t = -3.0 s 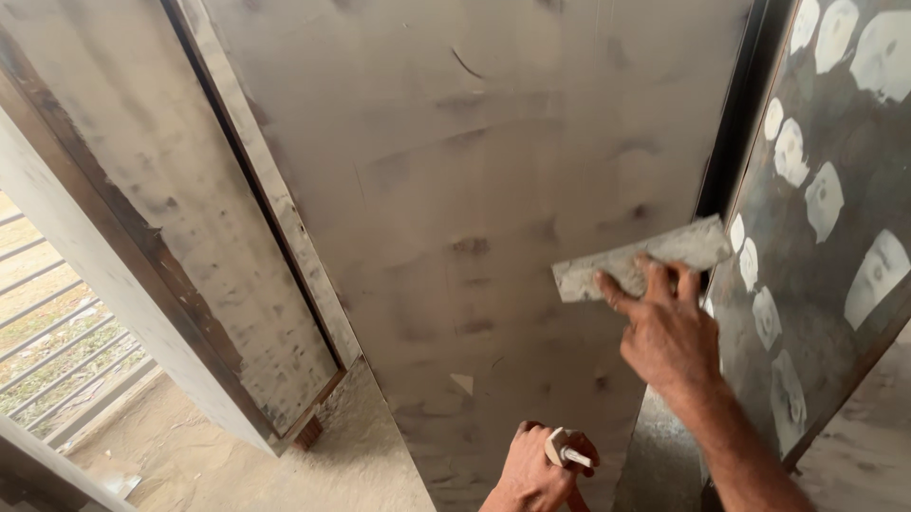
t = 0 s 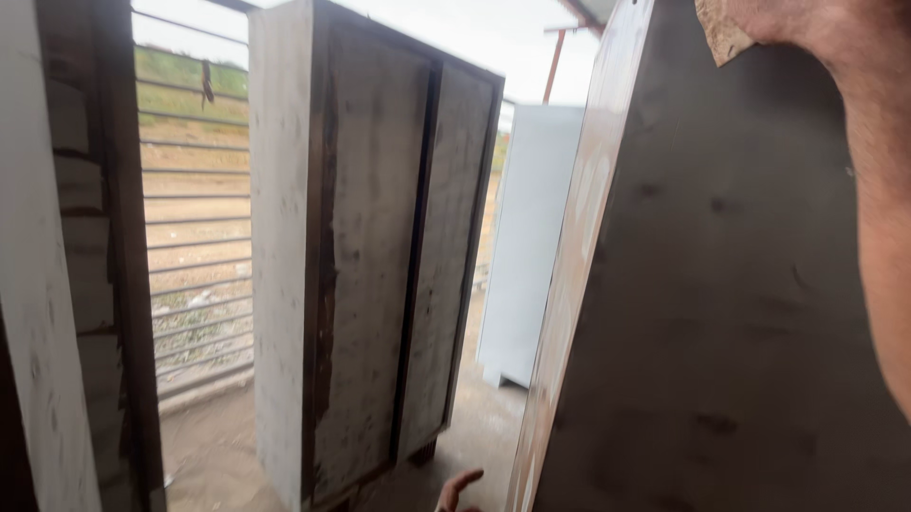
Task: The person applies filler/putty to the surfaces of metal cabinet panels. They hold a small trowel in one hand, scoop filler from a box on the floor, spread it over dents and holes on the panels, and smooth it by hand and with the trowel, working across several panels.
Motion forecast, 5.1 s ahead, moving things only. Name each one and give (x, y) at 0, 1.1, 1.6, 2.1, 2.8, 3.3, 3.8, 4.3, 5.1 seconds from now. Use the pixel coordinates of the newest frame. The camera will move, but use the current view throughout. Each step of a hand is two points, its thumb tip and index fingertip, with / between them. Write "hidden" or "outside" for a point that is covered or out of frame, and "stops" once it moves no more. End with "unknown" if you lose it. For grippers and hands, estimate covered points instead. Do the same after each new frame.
wide T-shaped putty trowel: (722, 31) outside hidden hidden hidden hidden hidden hidden hidden

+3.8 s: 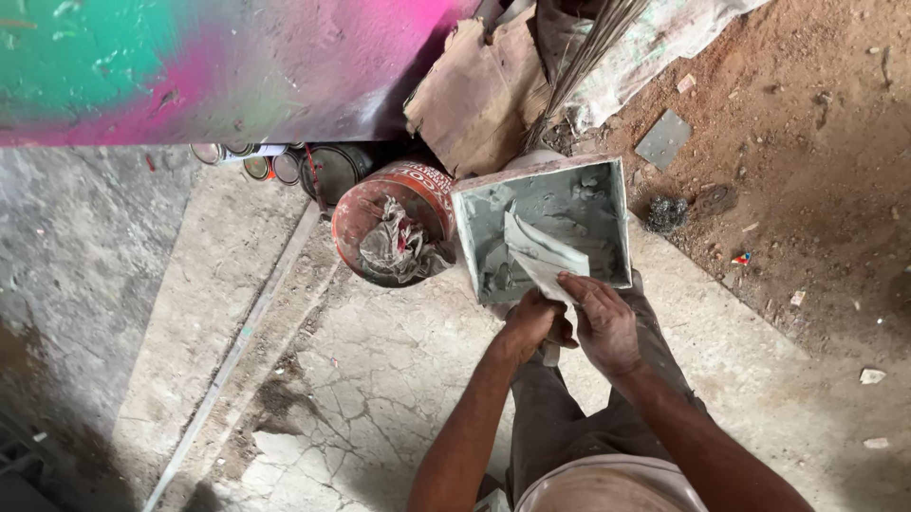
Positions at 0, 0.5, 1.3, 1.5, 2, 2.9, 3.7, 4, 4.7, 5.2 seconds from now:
wide T-shaped putty trowel: (547, 249) (536, 249) (518, 275) (535, 254) (571, 231) (549, 227) (586, 282) (597, 308) (584, 319) (562, 210)
metal cabinet lever handle: (551, 347) (546, 341) (528, 348) (549, 333) hidden hidden hidden hidden (592, 399) (499, 323)
square metal scraper plate: (549, 274) (575, 240) (608, 216) (601, 223) (690, 250) (585, 261) (580, 234) (593, 177) (606, 167) (606, 167)
left hand: (563, 300)/(568, 299) (558, 300)/(553, 291) (538, 313)/(544, 317) (557, 299)/(562, 304) (561, 270)/(544, 235) (553, 261)/(532, 245) (561, 320)/(551, 290) (564, 343)/(562, 311) (565, 347)/(581, 342) (506, 320)/(503, 317)
right hand: (580, 300)/(564, 277) (587, 261)/(583, 241) (612, 209)/(655, 198) (603, 217)/(613, 216) (694, 271)/(703, 269) (596, 296)/(585, 267) (582, 247)/(571, 244) (614, 185)/(601, 156) (580, 347)/(579, 327) (561, 231)/(560, 202)

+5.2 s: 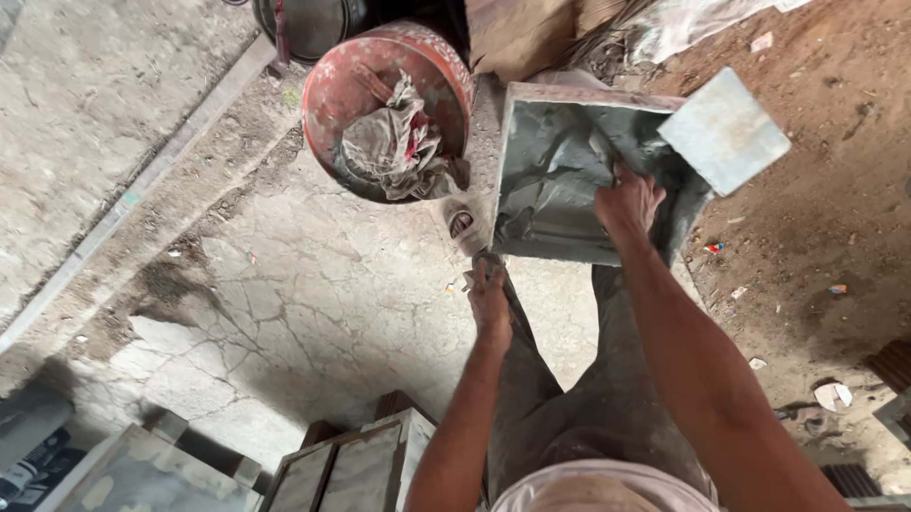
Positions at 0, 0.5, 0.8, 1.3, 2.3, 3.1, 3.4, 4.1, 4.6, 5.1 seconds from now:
wide T-shaped putty trowel: (612, 159) (575, 218) (567, 242) (570, 214) (591, 220) (593, 232) (594, 248) (588, 201) (596, 224) (337, 315)
metal cabinet lever handle: (485, 267) (504, 294) (508, 290) (509, 290) (514, 289) (521, 283) (509, 292) (536, 260) (503, 290) (353, 402)
left hand: (497, 267)/(490, 260) (473, 250)/(504, 254) (468, 250)/(509, 255) (470, 248)/(509, 251) (468, 251)/(511, 251) (472, 257)/(519, 245) (461, 263)/(510, 244) (480, 242)/(526, 219) (461, 270)/(488, 247) (339, 397)/(343, 384)
right hand: (604, 185)/(611, 148) (557, 243)/(537, 214) (547, 275)/(540, 240) (563, 239)/(546, 211) (598, 241)/(583, 233) (580, 233)/(577, 240) (599, 227)/(580, 235) (553, 201)/(565, 205) (603, 213)/(578, 216) (357, 312)/(336, 302)

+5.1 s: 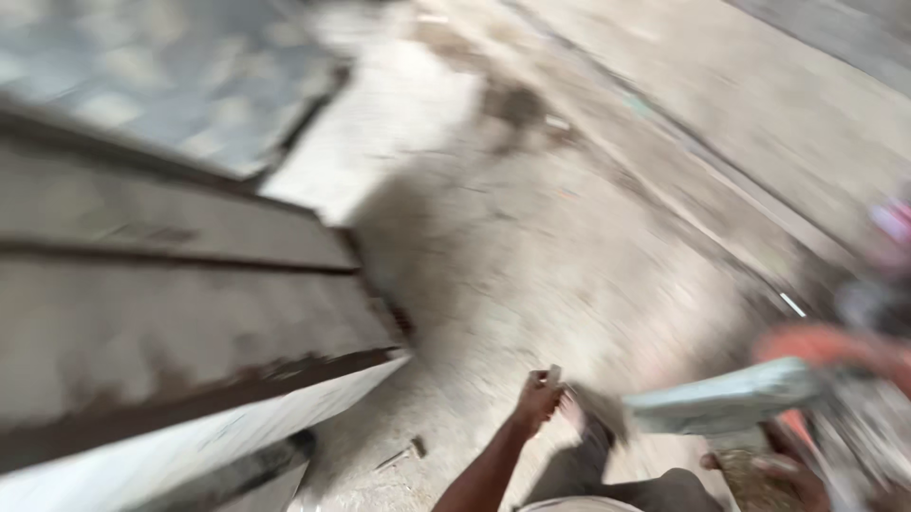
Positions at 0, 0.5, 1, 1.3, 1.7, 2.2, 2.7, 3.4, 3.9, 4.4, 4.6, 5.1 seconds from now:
wide T-shaped putty trowel: (726, 410) (474, 182) (315, 120) (245, 91) (155, 105) (46, 186) outside outside outside outside (9, 415) outside
metal cabinet lever handle: (552, 380) hidden hidden hidden hidden (171, 215) (144, 303) outside outside outside outside outside
left hand: (571, 374)/(559, 362) (415, 347)/(414, 360) (363, 253)/(370, 259) (282, 187)/(291, 189) (220, 160)/(224, 162) (163, 207)/(172, 200) (132, 296)/(140, 308) outside outside outside outside outside
right hand: (772, 453)/(734, 405) (499, 191)/(474, 175) (341, 113)/(321, 113) (259, 79)/(255, 92) (166, 86)/(160, 109) (60, 165)/(46, 185) (4, 271)/outside outside outside (2, 403)/(2, 426) (20, 391)/(4, 417) outside

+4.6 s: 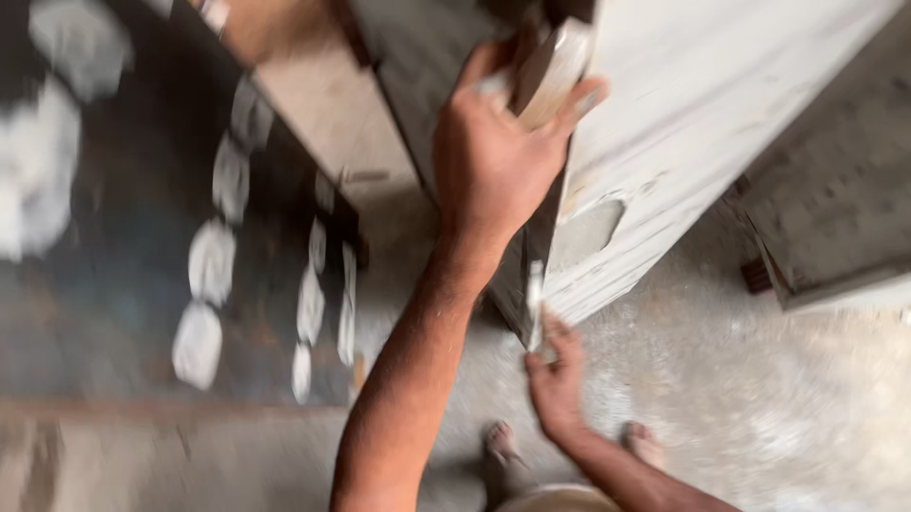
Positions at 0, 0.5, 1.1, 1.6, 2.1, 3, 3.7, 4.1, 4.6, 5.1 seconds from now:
wide T-shaped putty trowel: (537, 310) (620, 170) (576, 271) (552, 298) (573, 249) (553, 329) (530, 359) (515, 369) (518, 360) (618, 318)
metal cabinet lever handle: (549, 74) (497, 126) (456, 262) (481, 301) (486, 297) (487, 366) (499, 441) (495, 441) (484, 448) (486, 391)
left hand: (605, 81)/(539, 48) (545, 99)/(509, 106) (483, 260)/(478, 235) (495, 302)/(492, 280) (500, 298)/(500, 272) (500, 367)/(495, 332) (505, 436)/(494, 414) (500, 436)/(486, 414) (487, 442)/(468, 423) (491, 387)/(488, 363)
right hand: (531, 359)/(540, 309) (616, 228)/(578, 218) (572, 302)/(543, 296) (552, 318)/(532, 318) (608, 265)/(573, 255) (551, 341)/(537, 339) (516, 362)/(535, 341) (501, 375)/(520, 355) (504, 359)/(526, 349) (641, 330)/(630, 336)

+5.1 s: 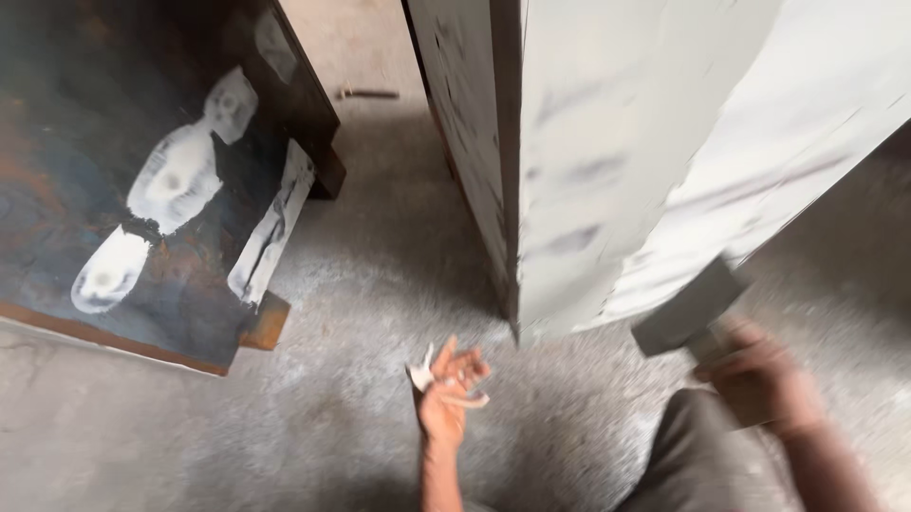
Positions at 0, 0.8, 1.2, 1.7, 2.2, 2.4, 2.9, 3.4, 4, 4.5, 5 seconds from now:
wide T-shaped putty trowel: (697, 316) hidden outside outside (606, 226) (586, 288) (561, 351) (608, 370) outside hidden hidden
metal cabinet lever handle: (438, 388) (460, 189) (457, 154) (448, 152) (440, 208) (434, 279) (444, 503) (446, 451) (471, 212) (462, 203) (453, 198)
left hand: (448, 383)/(455, 345) (465, 175)/(478, 128) (452, 139)/(491, 95) (441, 134)/(487, 86) (439, 187)/(487, 118) (435, 261)/(464, 188) (445, 477)/(451, 424) (447, 437)/(459, 381) (470, 197)/(481, 135) (462, 188)/(479, 138) (451, 180)/(489, 145)

